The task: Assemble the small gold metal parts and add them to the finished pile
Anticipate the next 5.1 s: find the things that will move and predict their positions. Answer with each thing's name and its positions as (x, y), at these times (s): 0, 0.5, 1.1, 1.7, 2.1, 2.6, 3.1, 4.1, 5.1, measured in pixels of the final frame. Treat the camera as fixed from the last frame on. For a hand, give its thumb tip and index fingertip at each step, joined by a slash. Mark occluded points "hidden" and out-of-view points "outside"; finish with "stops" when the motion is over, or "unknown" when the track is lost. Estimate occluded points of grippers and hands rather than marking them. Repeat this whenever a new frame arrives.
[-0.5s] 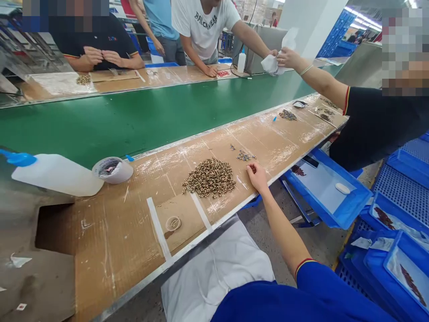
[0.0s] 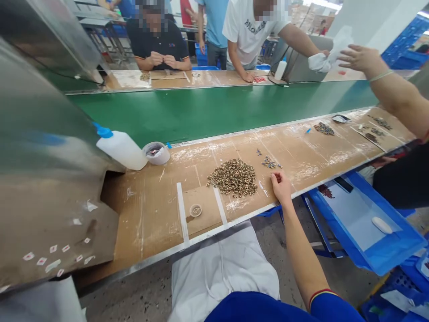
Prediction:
small dark blue bead: hidden hidden (184, 231) (196, 236) (194, 236) (195, 231) stops
right hand: (271, 174)/(271, 176) (270, 179)/(274, 181) (231, 209)/(231, 209) (200, 212)/(201, 215) (196, 210)/(198, 216) (195, 210)/(197, 216) (200, 212)/(202, 215) (197, 219)/(199, 224) (198, 210)/(200, 215)

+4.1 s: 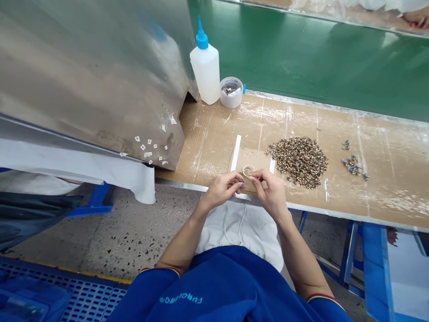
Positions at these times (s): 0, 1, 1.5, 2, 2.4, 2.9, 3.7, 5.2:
small gold metal cap: hidden hidden hidden hidden hidden (278, 181) (278, 184) (247, 186)
right hand: (250, 176)/(248, 182) (251, 168)/(250, 174) (294, 177)/(287, 176) (283, 177)/(280, 181) (285, 179)/(277, 179) (279, 181)/(273, 181) (283, 186)/(276, 185) (249, 185)/(248, 187)

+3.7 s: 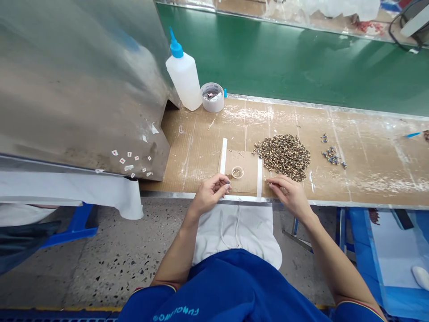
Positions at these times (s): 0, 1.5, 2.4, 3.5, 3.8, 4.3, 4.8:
small dark blue bead: (229, 185) (234, 189) (232, 193) (234, 196) (235, 193) stops
small gold metal cap: (267, 182) (237, 188) (235, 190) (236, 194) (237, 191) stops
left hand: (231, 186)/(229, 185) (235, 188)/(234, 193) (233, 191)/(231, 197) (234, 194)/(232, 201) (236, 192)/(233, 199) (238, 196)/(236, 199) (237, 191)/(235, 198)
right hand: (271, 183)/(265, 183) (238, 187)/(238, 189) (234, 191)/(237, 194) (236, 195)/(238, 199) (238, 193)/(237, 195) stops

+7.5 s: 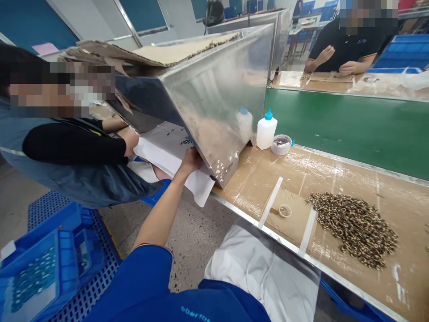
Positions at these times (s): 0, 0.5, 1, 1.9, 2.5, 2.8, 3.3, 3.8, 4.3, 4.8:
thin wooden glue pick: (286, 211) (286, 211) (286, 211) (286, 211) (284, 209) (284, 208) (283, 206) (284, 206) (304, 219) (292, 224)
small dark blue bead: hidden (193, 179) hidden hidden (270, 220) (264, 218) (264, 215) (265, 215) (281, 225) (284, 226)
left hand: (207, 155)/(206, 154) (196, 178)/(196, 177) (268, 224)/(265, 224) (278, 228)/(268, 225) (281, 227)/(268, 226) (279, 225)/(267, 224) (279, 222)/(267, 223) (277, 222)/(268, 223) (285, 224)/(274, 227) (285, 225)/(277, 228)

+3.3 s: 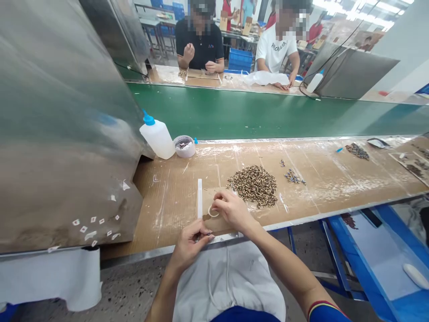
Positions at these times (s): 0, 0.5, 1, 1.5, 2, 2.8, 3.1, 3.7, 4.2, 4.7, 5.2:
thin wooden glue pick: (214, 209) (215, 209) (232, 210) (227, 221) (226, 222) (225, 224) (226, 224) (226, 223) (225, 216) (219, 208) (217, 209)
small dark blue bead: (200, 236) (200, 235) (219, 230) stops
left hand: (215, 232)/(207, 240) (214, 232)/(207, 239) (221, 227)/(215, 237) stops
right hand: (212, 206)/(213, 210) (216, 206)/(214, 212) (236, 206)/(233, 210) (232, 214)/(229, 217) (229, 218)/(227, 220) (228, 219)/(226, 221) (228, 218)/(226, 221) (229, 219)/(227, 222) (232, 211)/(230, 214) (223, 206)/(221, 208) (219, 207)/(216, 211)

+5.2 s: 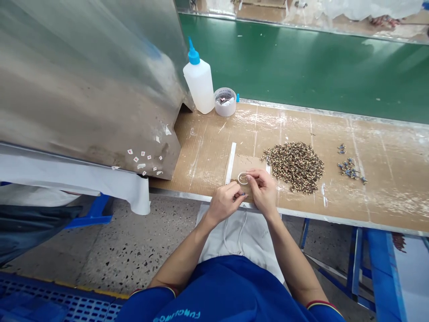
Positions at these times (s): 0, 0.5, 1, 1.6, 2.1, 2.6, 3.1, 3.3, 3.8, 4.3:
thin wooden glue pick: (244, 176) (243, 176) (254, 185) (250, 191) (250, 192) (250, 192) (252, 189) (258, 188) (249, 176) (245, 177)
right hand: (247, 175)/(244, 177) (246, 176)/(243, 180) (261, 182)/(258, 184) (257, 186)/(254, 188) (255, 187)/(252, 190) (255, 188)/(252, 191) (259, 186)/(256, 187) (268, 182)/(264, 185) (255, 175)/(250, 177) (294, 189)/(291, 185)

